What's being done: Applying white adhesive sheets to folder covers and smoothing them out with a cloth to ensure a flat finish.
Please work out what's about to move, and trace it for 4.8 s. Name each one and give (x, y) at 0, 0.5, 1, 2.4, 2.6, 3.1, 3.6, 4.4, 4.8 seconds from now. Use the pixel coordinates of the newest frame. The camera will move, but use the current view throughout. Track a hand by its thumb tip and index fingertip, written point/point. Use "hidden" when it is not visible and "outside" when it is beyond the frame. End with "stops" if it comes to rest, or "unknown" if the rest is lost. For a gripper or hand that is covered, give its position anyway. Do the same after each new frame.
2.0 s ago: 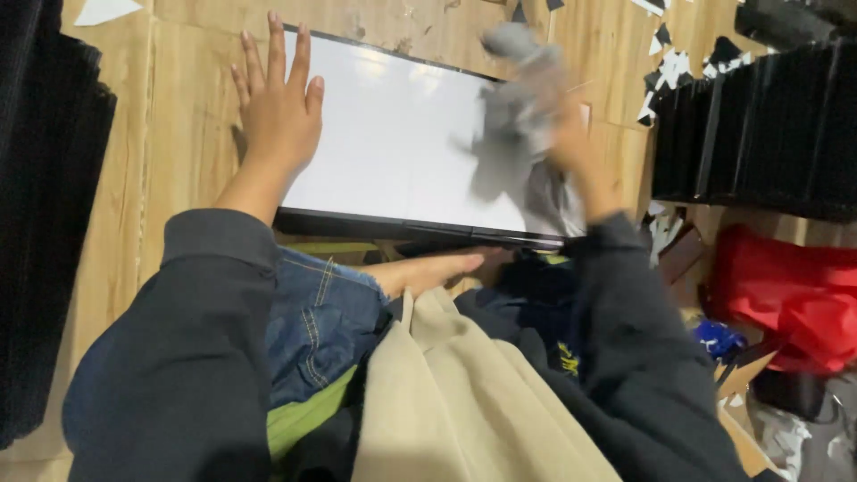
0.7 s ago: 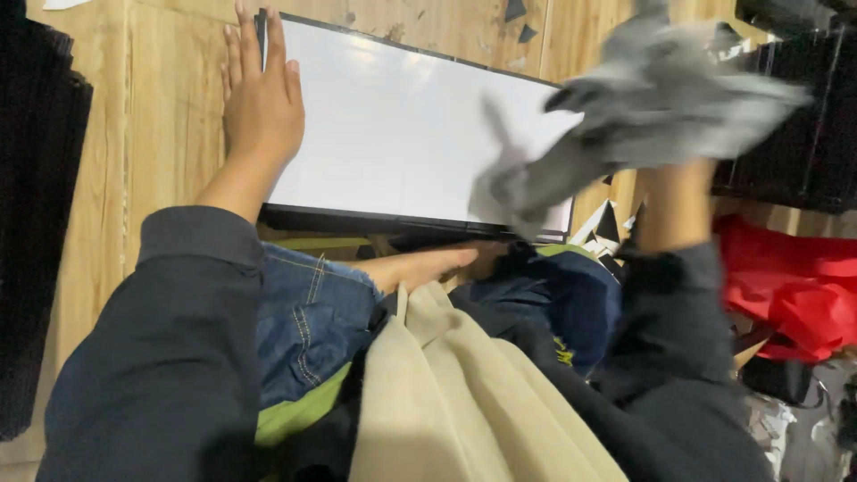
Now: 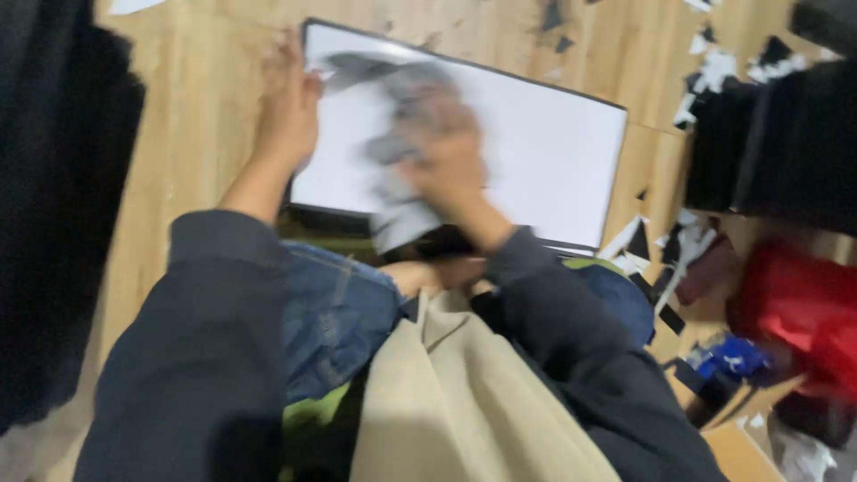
grey cloth: (408, 147) (366, 103) (603, 136) (669, 221) stops
black-edged brown folder cover: hidden hidden hidden hidden outside (490, 181) (477, 149) stops
left hand: (313, 72)/(289, 26) (280, 61)/(291, 38) (313, 66)/(295, 49) (317, 66)/(278, 29) (315, 74)/(307, 27) (350, 80)/(312, 17) (338, 59)/outside (336, 50)/outside (347, 55)/(335, 6)
right hand: (401, 155)/(411, 119) (337, 115)/(341, 78) (609, 106)/(638, 80) unknown

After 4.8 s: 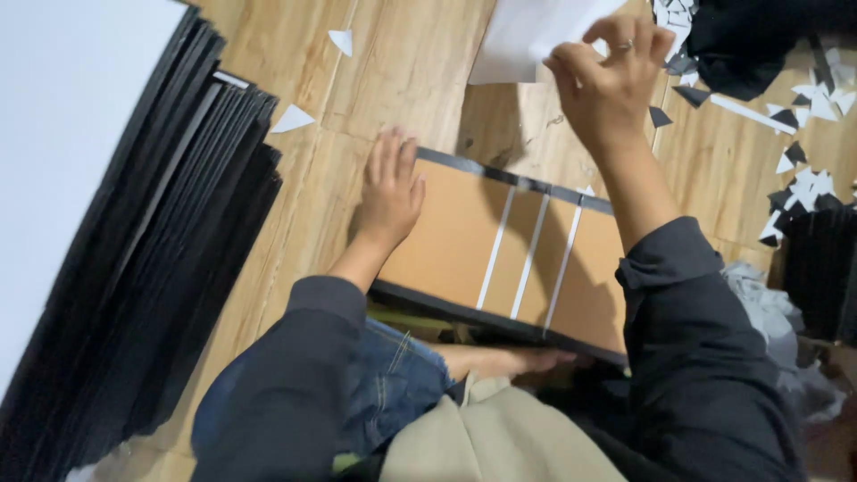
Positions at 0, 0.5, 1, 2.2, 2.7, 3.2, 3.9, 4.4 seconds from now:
white adhesive sheet: (536, 33) (452, 65) (452, 65) (493, 48) (651, 126) (612, 227) (552, 257) (539, 253)
left hand: (422, 173)/(417, 141) (412, 183)/(400, 148) (414, 184)/(404, 151) (467, 161)/(466, 122) (235, 102)/(215, 95) (361, 149)/(336, 156) (384, 187)/(407, 154) (381, 184)/(399, 156)
right hand: (569, 43)/(569, 54) (543, 105)/(550, 93) (485, 142)/(461, 125) unknown

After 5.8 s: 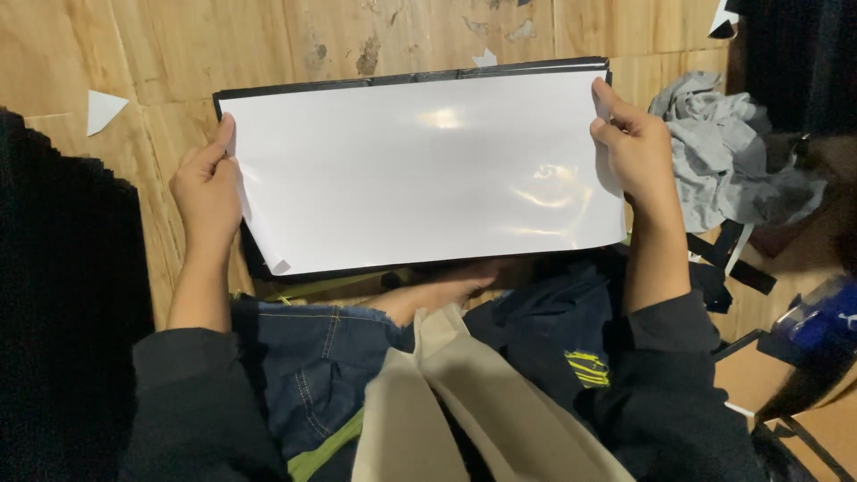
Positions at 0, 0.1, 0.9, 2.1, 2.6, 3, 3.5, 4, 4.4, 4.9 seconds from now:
grey cloth: (723, 154) (723, 154) (723, 154) (723, 154) (717, 186) (767, 116) (526, 176) (534, 205) (421, 200) (443, 153)
white adhesive sheet: (426, 171) (423, 171) (442, 163) (422, 170) (411, 158) stops
left hand: (224, 164)/(225, 120) (223, 163)/(224, 122) (220, 157)/(236, 114) (252, 138)/(212, 98) (249, 198)/(212, 170) (265, 194)/(256, 127) (411, 168)/(387, 116) (387, 151)/(367, 103) (255, 137)/(199, 117) (259, 140)/(205, 121)
right hand: (597, 126)/(593, 91) (596, 123)/(593, 90) (599, 126)/(603, 91) (563, 132)/(591, 87) (638, 142)/(695, 118) (824, 113)/outside (476, 186)/(449, 148) (486, 277)/(471, 254) (443, 231)/(398, 185) (391, 207)/(379, 186)

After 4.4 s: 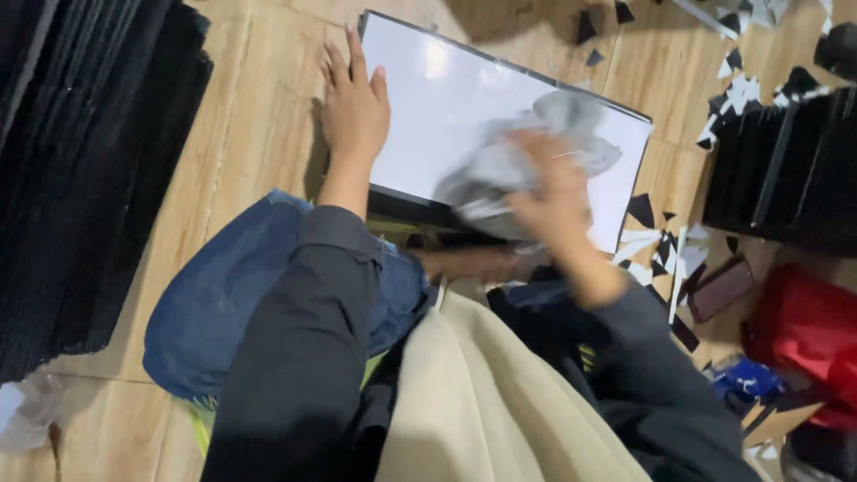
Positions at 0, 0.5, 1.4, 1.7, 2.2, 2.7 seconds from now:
grey cloth: (529, 161) (535, 142) (412, 114) (613, 160) (695, 235) (695, 235)
left hand: (382, 69)/(350, 29) (383, 73)/(352, 35) (333, 55)/(348, 61) (355, 60)/(347, 65) (366, 77)/(346, 86) (365, 80)/(346, 95)
right hand: (532, 194)/(522, 139) (468, 173)/(472, 149) (371, 171)/(365, 123) (575, 162)/(599, 113) (845, 221)/outside outside

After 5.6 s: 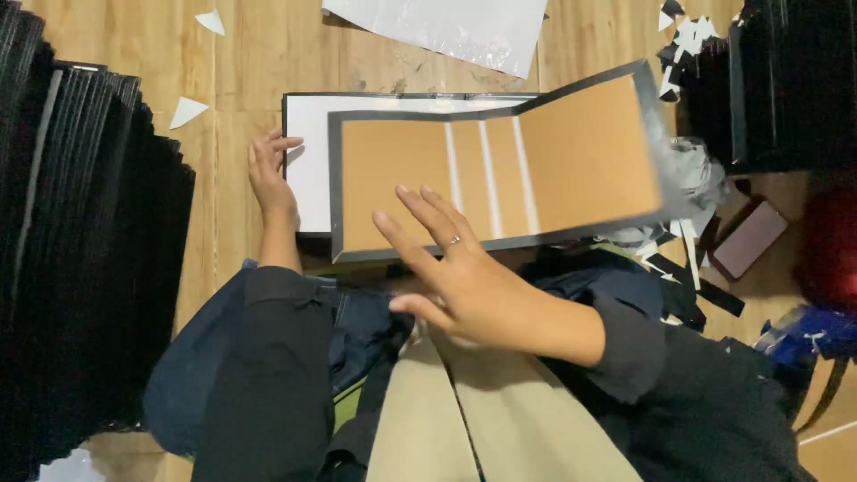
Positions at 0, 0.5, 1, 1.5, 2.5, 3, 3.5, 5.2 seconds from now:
black-edged brown folder cover: (495, 174) (437, 186) stops
white adhesive sheet: (442, 27) (442, 27) (442, 27) (436, 10) (428, 0) (444, 21) (434, 9) (449, 74)
left hand: (257, 140)/(298, 142) (309, 146)/(288, 120) (301, 122)/(292, 99) (297, 121)/(293, 98) (307, 130)/(292, 102) (306, 127)/(290, 102) (301, 121)/(287, 98) (92, 129)/(73, 146)
right hand: (406, 285)/(399, 203) (550, 149)/(575, 136) (555, 76)/(564, 63) (529, 52)/(531, 58) outside (544, 36)/(537, 62) (538, 24)/(531, 30) unknown

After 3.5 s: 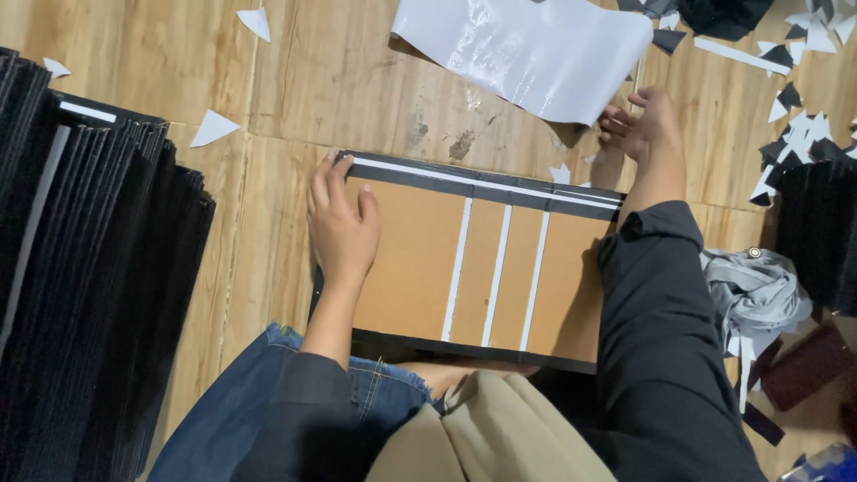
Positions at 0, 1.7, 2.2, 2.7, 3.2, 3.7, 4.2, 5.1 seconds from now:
white adhesive sheet: (522, 47) (553, 171) (673, 239) (568, 280) (523, 266) (511, 254) (493, 260) (487, 268)
left hand: (362, 190)/(350, 160) (117, 254)/(86, 241) (322, 236)/(305, 232) (339, 240)/(314, 253) (347, 217)/(356, 195) (343, 200)/(349, 177) (339, 200)/(342, 180) (340, 207)/(342, 183)

